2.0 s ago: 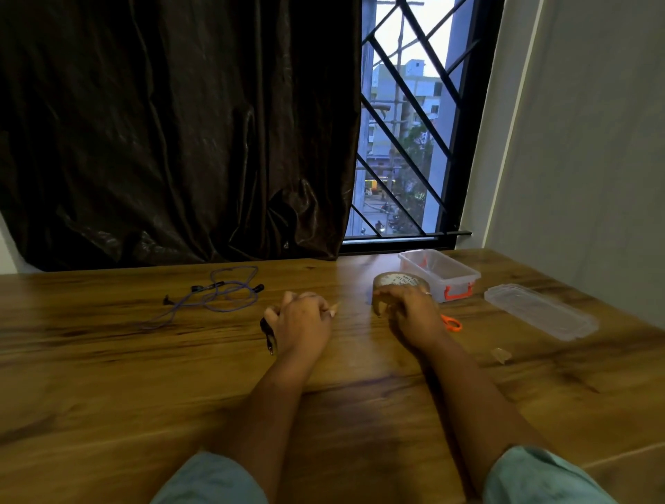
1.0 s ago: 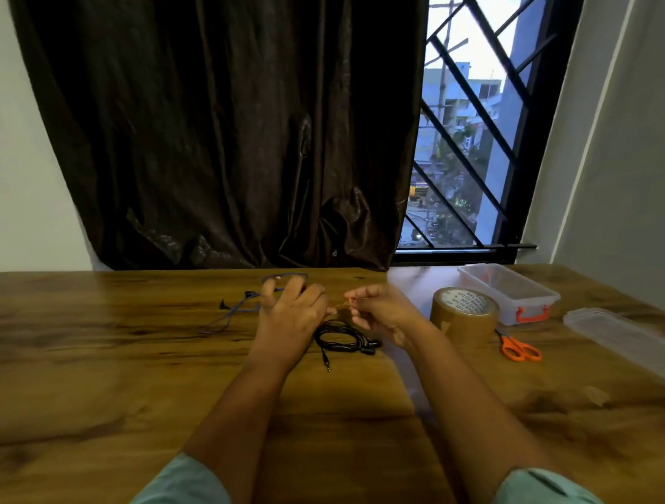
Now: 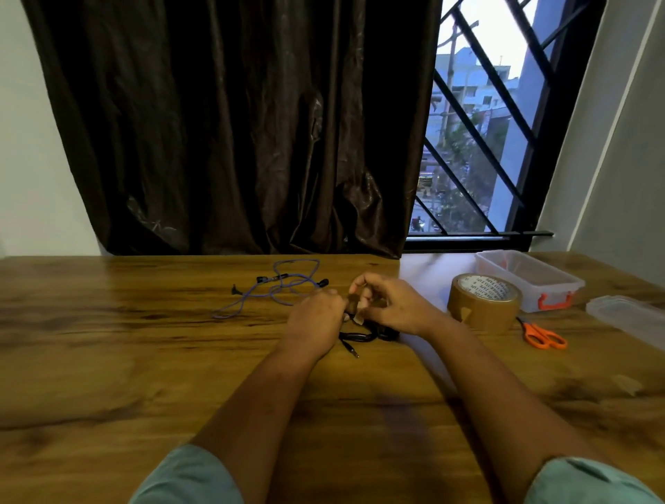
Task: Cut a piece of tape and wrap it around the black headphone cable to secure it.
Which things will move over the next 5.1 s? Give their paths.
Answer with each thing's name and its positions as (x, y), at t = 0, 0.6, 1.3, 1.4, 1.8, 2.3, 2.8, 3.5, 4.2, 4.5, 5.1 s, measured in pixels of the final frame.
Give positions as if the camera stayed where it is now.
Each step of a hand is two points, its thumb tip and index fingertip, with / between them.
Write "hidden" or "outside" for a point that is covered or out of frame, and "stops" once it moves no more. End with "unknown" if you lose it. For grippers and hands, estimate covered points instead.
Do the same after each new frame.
black headphone cable: (361, 330) (367, 330) (367, 323) (367, 323) (368, 321) (372, 321) (373, 321) (368, 314) (365, 313) (366, 310) (363, 304)
small piece of brown tape: (354, 308) (355, 305) (358, 303) (358, 303) (360, 295) (365, 297) (367, 294) (360, 291) (360, 288) (361, 286) (362, 280)
left hand: (349, 306)/(346, 301) (355, 304)/(359, 310) (356, 297)/(358, 292) (357, 295)/(360, 288) (355, 292)/(357, 286) (355, 302)/(365, 283) (356, 292)/(359, 292) (348, 289)/(350, 277) (359, 290)/(360, 287) (355, 287)/(354, 283) (341, 283)/(343, 280)
right hand: (357, 312)/(349, 295) (355, 306)/(350, 294) (363, 295)/(355, 286) (362, 291)/(356, 285) (361, 289)/(358, 282) (362, 291)/(358, 288) (363, 283)/(351, 293) (362, 285)/(352, 286) (360, 285)/(355, 282) (360, 288)/(353, 283) (368, 286)/(373, 277)

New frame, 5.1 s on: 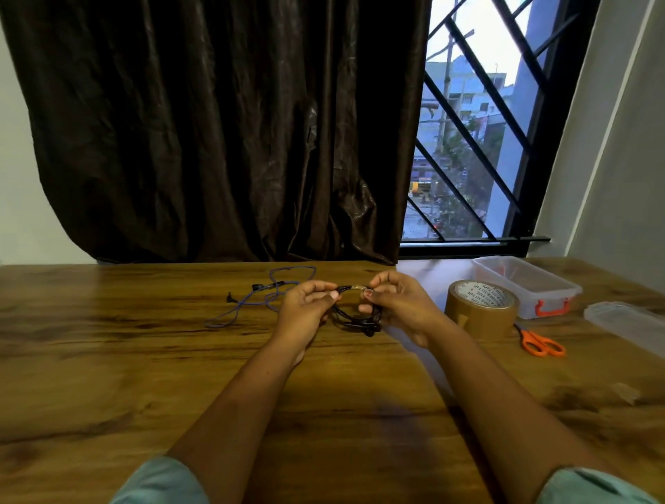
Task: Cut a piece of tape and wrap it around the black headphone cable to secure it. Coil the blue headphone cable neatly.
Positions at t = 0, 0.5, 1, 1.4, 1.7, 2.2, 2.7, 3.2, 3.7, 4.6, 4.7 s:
black headphone cable: (355, 313) (368, 323) (391, 317) (392, 308) (415, 311) stops
blue headphone cable: (265, 294) (265, 294) (265, 294) (265, 294) (272, 294) (319, 294) (311, 296) (340, 304) (332, 304) (323, 301) (325, 308)
small piece of brown tape: (357, 288) (362, 304) (394, 303) hidden hidden hidden hidden hidden hidden hidden hidden
left hand: (336, 291)/(339, 287) (342, 306)/(338, 305) (330, 309)/(337, 305) (304, 299)/(305, 286) (307, 312)/(314, 302) (282, 255)/(295, 258) (225, 278)/(215, 262) (279, 286)/(282, 264) (373, 292)/(347, 269) (318, 259)/(326, 279) (335, 276)/(347, 280)
right hand: (364, 294)/(368, 285) (371, 306)/(371, 302) (407, 303)/(401, 301) (412, 298)/(408, 286) (349, 305)/(334, 299) (343, 296)/(341, 306) (361, 283)/(349, 290) (370, 273)/(361, 279) (353, 280)/(343, 267) (350, 282)/(361, 243) (352, 269)/(347, 252)

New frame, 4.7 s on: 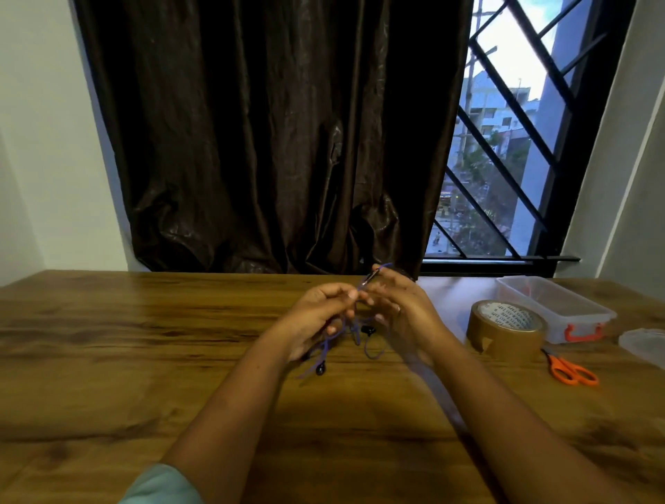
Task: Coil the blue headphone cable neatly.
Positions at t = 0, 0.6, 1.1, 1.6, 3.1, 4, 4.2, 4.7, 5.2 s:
blue headphone cable: (346, 324) (337, 335) (325, 318) (329, 306) (355, 351) (337, 311) (340, 337) (324, 345) (402, 343)
left hand: (355, 292)/(367, 297) (379, 332)/(342, 264) (274, 269)/(277, 255) (273, 272)/(289, 265) (367, 285)/(377, 280) (261, 298)/(264, 290) (300, 277)/(288, 284) (350, 336)/(347, 336) (335, 329)/(321, 301)
right hand: (373, 285)/(368, 268) (350, 310)/(344, 311) (365, 317)/(366, 320) (394, 280)/(381, 295) (357, 293)/(342, 297) (403, 275)/(390, 291) (376, 345)/(357, 356) (338, 326)/(334, 285) (441, 258)/(433, 297)

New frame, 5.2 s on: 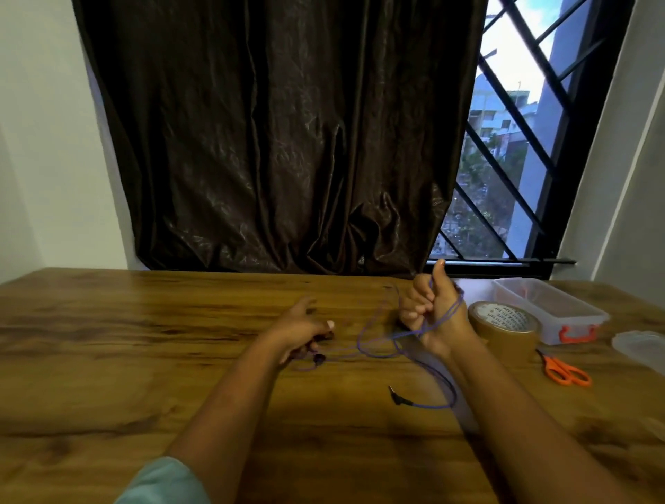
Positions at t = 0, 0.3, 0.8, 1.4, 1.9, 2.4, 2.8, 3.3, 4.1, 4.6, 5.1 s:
blue headphone cable: (400, 343) (402, 358) (380, 353) (373, 367) (356, 353) (359, 369) (370, 362) (342, 366) (353, 357) (330, 335) (366, 337)
left hand: (334, 328)/(320, 301) (360, 337)/(373, 292) (325, 290)/(318, 297) (362, 300)/(359, 303) (300, 284)/(291, 285) (345, 289)/(349, 299) (348, 289)/(354, 299) (317, 276)/(311, 258) (358, 306)/(383, 302) (313, 260)/(310, 240) (369, 299)/(399, 298)
right hand: (439, 259)/(430, 297) (436, 253)/(422, 287) (438, 253)/(425, 292) (373, 331)/(350, 274) (393, 319)/(389, 313) (350, 309)/(352, 284) (422, 274)/(407, 289) (327, 330)/(333, 341) (402, 272)/(400, 280) (330, 323)/(332, 341) (392, 277)/(398, 282)

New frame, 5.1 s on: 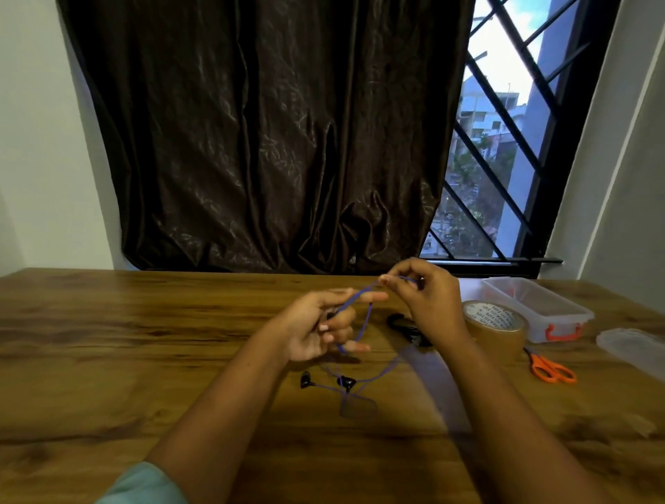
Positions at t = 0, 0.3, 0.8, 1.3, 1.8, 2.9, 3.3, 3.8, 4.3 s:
blue headphone cable: (355, 338) (344, 314) (341, 323) (352, 310) (302, 296) (307, 283) (302, 284) (329, 332) (333, 337)
left hand: (359, 299)/(388, 298) (337, 266)/(357, 254) (321, 290)/(327, 288) (345, 276)/(375, 269) (296, 266)/(298, 256) (303, 254)/(310, 241) (303, 262)/(294, 241) (337, 305)/(349, 320) (340, 310)/(348, 323)
right hand: (381, 277)/(388, 282) (347, 315)/(347, 326) (350, 286)/(344, 306) (365, 283)/(358, 309) (315, 326)/(314, 346) (326, 315)/(324, 336) (313, 328)/(316, 339) (343, 305)/(339, 305) (340, 314)/(330, 310)

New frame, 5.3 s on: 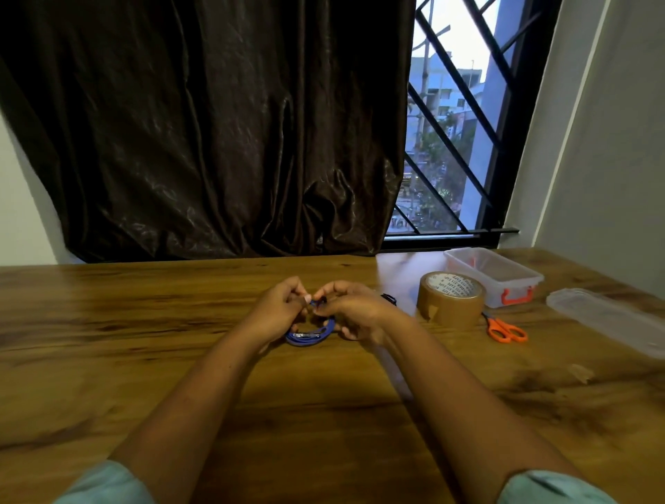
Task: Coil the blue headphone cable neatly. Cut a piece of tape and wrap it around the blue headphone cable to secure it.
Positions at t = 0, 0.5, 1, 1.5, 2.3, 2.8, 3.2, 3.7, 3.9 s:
blue headphone cable: (310, 326) (328, 333) (342, 338) (331, 359) stops
brown tape roll: (451, 298) (451, 298) (441, 293) (438, 310) (453, 322) (464, 335) (473, 341) (470, 341) (472, 336)
left hand: (307, 294)/(306, 301) (320, 304)/(321, 311) (332, 313)/(333, 318) (398, 317)/(399, 297) (410, 320)/(410, 306) (416, 330)/(422, 330) (427, 347)/(424, 332) (431, 350)/(427, 330) (435, 362)/(429, 326)
right hand: (315, 314)/(314, 302) (327, 316)/(324, 305) (435, 291)/(428, 269) (444, 322)/(432, 310) (504, 337)/(517, 326) (523, 350)/(519, 343) (507, 383)/(522, 352) (495, 341)/(495, 293) (438, 354)/(438, 326)

